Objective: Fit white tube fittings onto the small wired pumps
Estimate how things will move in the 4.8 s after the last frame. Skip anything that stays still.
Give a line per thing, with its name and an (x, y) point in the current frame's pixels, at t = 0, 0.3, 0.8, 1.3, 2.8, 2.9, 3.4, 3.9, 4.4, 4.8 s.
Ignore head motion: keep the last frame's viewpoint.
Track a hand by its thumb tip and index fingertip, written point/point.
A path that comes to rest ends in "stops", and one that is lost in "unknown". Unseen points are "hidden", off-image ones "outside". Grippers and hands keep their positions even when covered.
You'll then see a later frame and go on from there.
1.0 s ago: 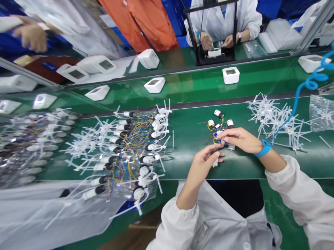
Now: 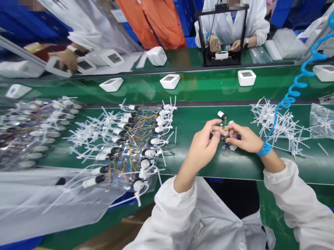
left hand: (219, 134)/(223, 123) (228, 120)/(230, 107) (226, 123)/(227, 118) (222, 134)/(224, 133) (236, 110)/(241, 111) (217, 114)/(228, 117) (235, 136)/(234, 137) (226, 137)/(223, 141) (224, 138)/(227, 139) (234, 145)/(231, 138)
right hand: (225, 140)/(224, 134) (228, 134)/(229, 115) (237, 124)/(234, 121) (244, 121)/(244, 119) (234, 125)/(233, 129) (235, 123)/(234, 127) (240, 119)/(237, 121) (234, 124)/(234, 128) (238, 121)/(237, 126) (239, 119)/(239, 124)

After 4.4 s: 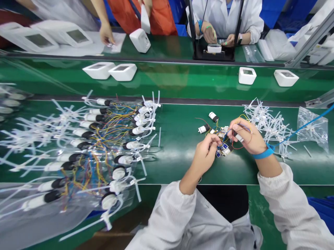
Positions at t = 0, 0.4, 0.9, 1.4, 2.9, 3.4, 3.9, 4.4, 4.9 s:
small white and black wired pump: (237, 136) (240, 135) (240, 137) (241, 137) (231, 138) stops
left hand: (216, 142)/(219, 143) (226, 149)/(223, 141) (224, 145)/(221, 142) (220, 143)/(217, 140) (217, 141)/(219, 137) (219, 142)/(217, 135) (217, 140)/(217, 138) stops
right hand: (232, 125)/(230, 130) (234, 124)/(233, 128) (234, 126)/(233, 130) (235, 125)/(235, 128) (223, 139)/(217, 137) (220, 138)/(216, 138) (219, 138)/(217, 138) stops

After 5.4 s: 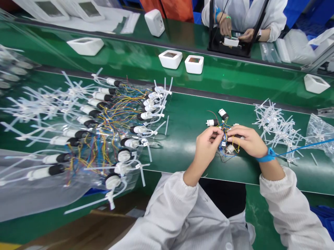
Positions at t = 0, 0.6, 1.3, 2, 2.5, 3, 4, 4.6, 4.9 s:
left hand: (223, 135)/(222, 136) (226, 137)/(229, 133) (225, 136)/(228, 133) (225, 137)/(228, 137) (224, 137)/(227, 139) (224, 137)/(228, 139) (226, 138)/(226, 131) (226, 139)/(228, 130) (225, 140)/(230, 132)

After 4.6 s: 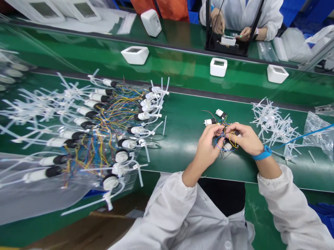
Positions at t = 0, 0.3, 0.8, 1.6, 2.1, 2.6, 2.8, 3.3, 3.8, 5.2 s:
small white and black wired pump: (235, 133) (235, 134) (235, 134) (235, 133) (238, 133) (233, 143) (235, 146) (229, 163) (231, 185) (218, 162)
left hand: (223, 138)/(225, 128) (223, 139)/(227, 131) (222, 139)/(222, 130) (221, 137)/(223, 132) (216, 140)/(216, 137) (203, 141)/(207, 139) (196, 151)/(202, 145) (211, 173)/(219, 173) (204, 166)/(215, 161) (223, 170)/(222, 159)
right hand: (225, 136)/(225, 135) (226, 136)/(225, 135) (226, 136)/(225, 135) (223, 134)/(226, 135) (227, 133)/(227, 134) (228, 138)/(227, 141) (231, 146)/(231, 148) (224, 167)/(221, 160) (219, 197)/(215, 182) (271, 148)/(268, 138)

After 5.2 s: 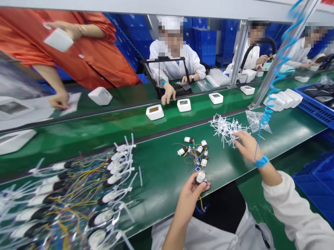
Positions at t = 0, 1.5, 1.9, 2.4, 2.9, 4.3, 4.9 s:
small white and black wired pump: (201, 178) (196, 175) (195, 175) (197, 177) (198, 178) (192, 177) (188, 182)
white tube fitting: hidden (209, 162) (210, 165) (213, 165) (214, 168) (205, 162) (200, 164)
left hand: (206, 181)/(205, 173) (197, 177)/(199, 172) (197, 176)/(199, 171) (200, 177)/(202, 173) (202, 178)/(204, 175) (197, 181)/(198, 170) (196, 188)/(194, 171)
right hand: (233, 144)/(228, 139) (204, 168)/(207, 166) (201, 172)/(208, 169) (203, 173)/(210, 170) (204, 177)/(211, 173) (210, 168)/(207, 161) (208, 177)/(208, 168)

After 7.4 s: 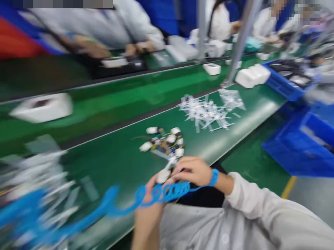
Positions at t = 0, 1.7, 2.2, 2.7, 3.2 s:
small white and black wired pump: hidden (158, 182) (157, 182) (155, 183) (137, 187)
white tube fitting: (172, 162) (171, 164) (168, 165) (166, 166) (144, 165)

